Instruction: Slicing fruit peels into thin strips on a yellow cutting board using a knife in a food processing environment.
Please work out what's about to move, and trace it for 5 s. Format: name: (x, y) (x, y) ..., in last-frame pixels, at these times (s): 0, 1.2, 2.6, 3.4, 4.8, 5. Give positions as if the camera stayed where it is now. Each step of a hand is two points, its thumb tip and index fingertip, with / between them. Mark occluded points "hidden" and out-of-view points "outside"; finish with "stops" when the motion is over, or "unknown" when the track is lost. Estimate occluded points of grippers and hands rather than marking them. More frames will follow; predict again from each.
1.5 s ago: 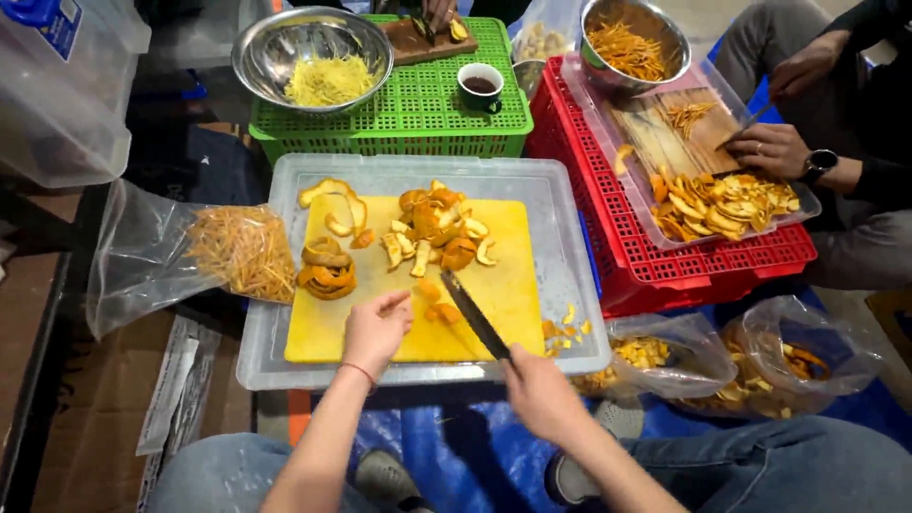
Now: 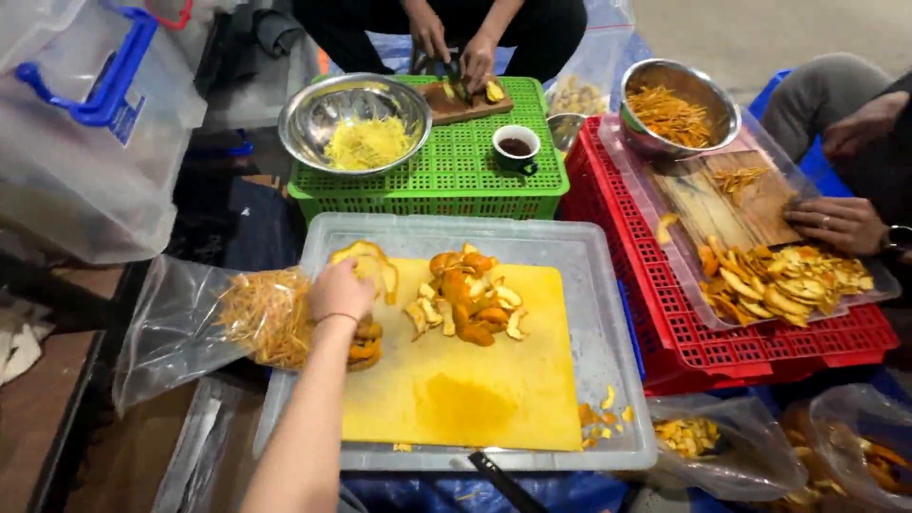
dark-bladed knife with red handle: hidden (592, 490) (516, 425) (494, 439) (542, 428) (523, 428)
long orange peel strip: (370, 261) (502, 328) (483, 390) (458, 401) (464, 376) (471, 376)
left hand: (372, 279)/(362, 267) (466, 342)/(471, 327) (462, 438)/(455, 416) (447, 426)/(437, 398) (440, 376)/(450, 367) (397, 337)/(402, 320)

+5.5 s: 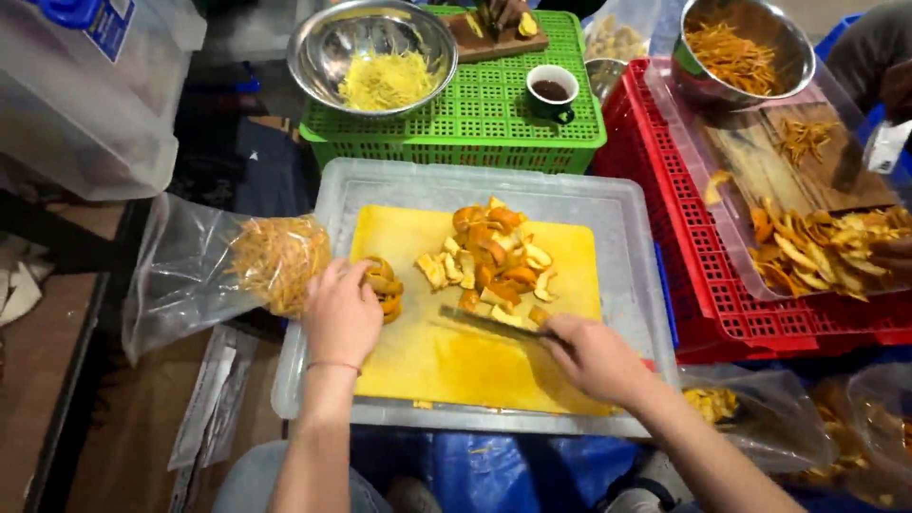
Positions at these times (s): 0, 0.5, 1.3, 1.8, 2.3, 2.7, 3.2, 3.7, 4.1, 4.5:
dark-bladed knife with red handle: (524, 331) (598, 468) (558, 443) (547, 424) (553, 428) (516, 450) (517, 433) (648, 505) (636, 490) (638, 488)
curved orange peel strip: (376, 274) (377, 284) (497, 373) (493, 375) (476, 390) (464, 379) (483, 377) (510, 362) hidden hidden
left hand: (366, 289)/(370, 265) (377, 295)/(368, 290) (479, 373)/(474, 320) (480, 349)/(475, 338) (454, 377)/(454, 392) (472, 384)/(473, 406) (484, 387)/(477, 400) (509, 376)/(499, 366) (558, 360)/(547, 351) (565, 373)/(563, 368)
right hand: (545, 343)/(545, 345) (617, 501)/outside (580, 502)/(582, 501) (593, 495)/(572, 475) (587, 488)/(577, 470) outside/(532, 498) (524, 464)/(531, 476) outside outside outside

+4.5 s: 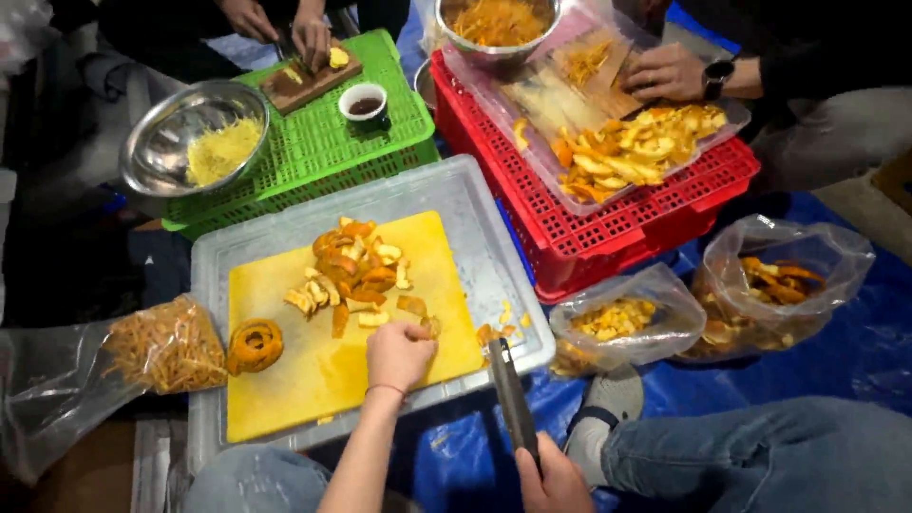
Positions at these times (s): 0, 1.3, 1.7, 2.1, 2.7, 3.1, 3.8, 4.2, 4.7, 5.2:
dark-bladed knife with red handle: (517, 416) (506, 419) (511, 415) (516, 411) (506, 388) (406, 315) (349, 328) (421, 368) (397, 329) (474, 367)
short orange peel strip: hidden hidden hidden hidden hidden (232, 352) (241, 355) (396, 295) (398, 364) (419, 416)
pile of cut orange peel pieces: (351, 269) (351, 269) (342, 263) (340, 258) (352, 275) (351, 280) (314, 281) stops
left hand: (429, 343)/(431, 339) (407, 319)/(412, 310) (411, 308)/(415, 285) (381, 284)/(376, 272) (275, 352)/(283, 340) (265, 374)/(223, 328) (262, 370)/(243, 343) (221, 350)/(212, 337) (365, 385)/(361, 343) (375, 391)/(387, 365)
right hand: (521, 449)/(527, 464) (508, 455)/(503, 458) unknown

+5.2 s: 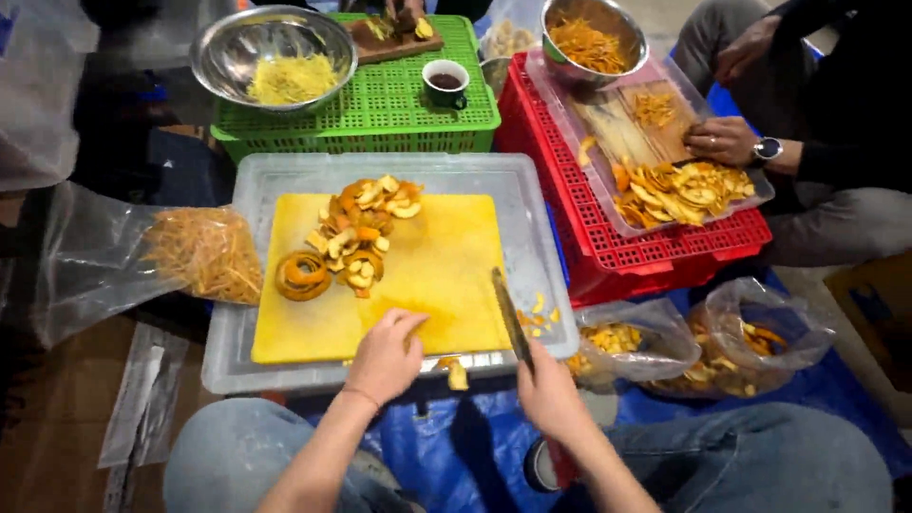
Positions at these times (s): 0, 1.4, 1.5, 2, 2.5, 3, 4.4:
dark-bladed knife with red handle: (519, 339) (748, 321) (767, 319) (683, 356) (445, 358) (452, 350) (422, 287)
short orange peel strip: (455, 373) hidden hidden (461, 305) (430, 313) (420, 311) hidden
left hand: (419, 341)/(430, 321) (444, 405)/(441, 417) (445, 404)/(444, 421) (453, 307)/(449, 308) (411, 315)/(407, 312) (416, 310)/(409, 310) (312, 279)/(293, 275)

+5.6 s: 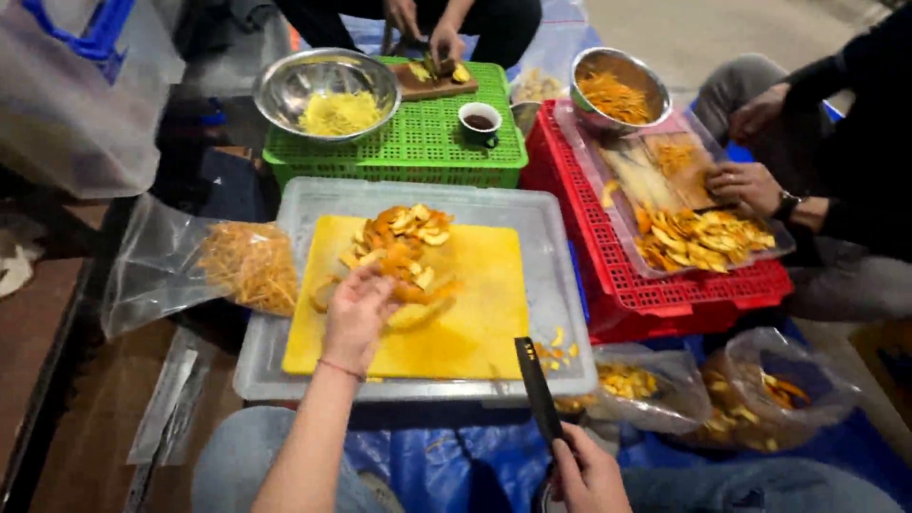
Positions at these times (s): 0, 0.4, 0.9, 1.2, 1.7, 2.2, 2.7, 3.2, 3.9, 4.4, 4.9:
dark-bladed knife with red handle: (544, 410) (555, 414) (576, 423) (557, 419) (550, 422) (534, 417) (506, 379) (498, 378) (493, 384) (489, 383) (485, 394)
coiled orange peel spiral: (406, 285) (456, 314) (445, 303) (418, 336) (372, 316) (451, 324) (445, 322) stops
left hand: (388, 284)/(384, 273) (452, 326)/(452, 311) (435, 306)/(447, 300) (419, 339)/(432, 339) (388, 321)/(374, 328) (457, 354)/(461, 358) (445, 350)/(462, 350) (443, 347)/(455, 350) (435, 346)/(443, 347) (408, 334)/(433, 325) (438, 350)/(436, 345)
right hand: (557, 441)/(545, 431) (568, 446)/(563, 429) (579, 446)/(573, 436) (565, 448)/(557, 445) (556, 448)/(549, 448) (547, 451)/(540, 439) (541, 425)/(530, 393) (530, 429)/(522, 409) (518, 438)/(515, 427) (521, 438)/(513, 431) (506, 444)/(505, 446)

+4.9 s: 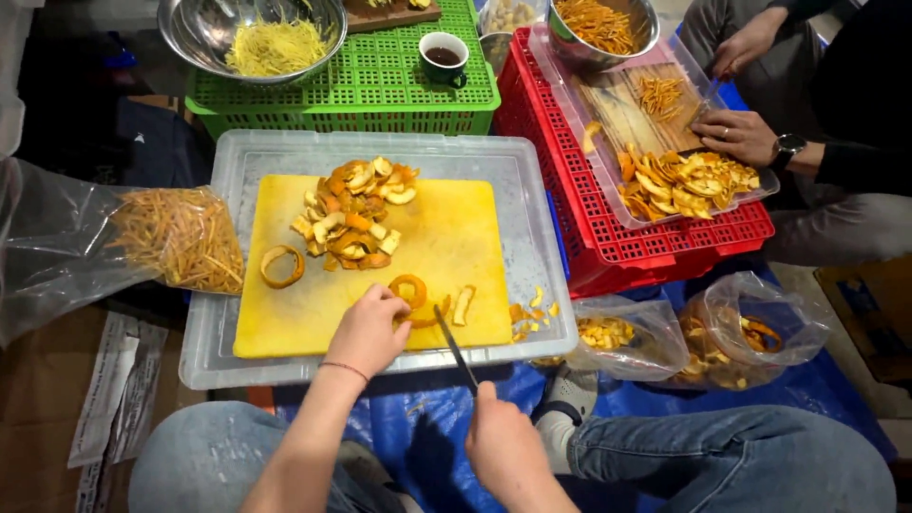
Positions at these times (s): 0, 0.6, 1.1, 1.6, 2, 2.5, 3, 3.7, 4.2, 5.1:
dark-bladed knife with red handle: (462, 365) (461, 361) (474, 359) (479, 373) (458, 371) (451, 368) (453, 362) (406, 355) (406, 356) (389, 361)
coiled orange peel spiral: (409, 295) (410, 297) (411, 300) (430, 309) (415, 308) (403, 312) (375, 313) (362, 294) (353, 317) (351, 308)
left hand: (409, 321)/(406, 315) (414, 317)/(413, 316) (396, 312)/(411, 299) (423, 298)/(418, 293) (401, 300)/(389, 312) (379, 318)/(400, 288) (370, 312)/(364, 304) (353, 298)/(351, 292) (333, 314)/(350, 297) (359, 325)/(340, 299)
right hand: (485, 416)/(485, 417) (491, 420)/(485, 413) (495, 403)/(496, 407) (497, 424)/(502, 427) (478, 430)/(479, 416) (480, 432)/(474, 406) (479, 403)/(476, 402) (437, 417)/(432, 390) (442, 408)/(432, 387) (418, 431)/(414, 389)

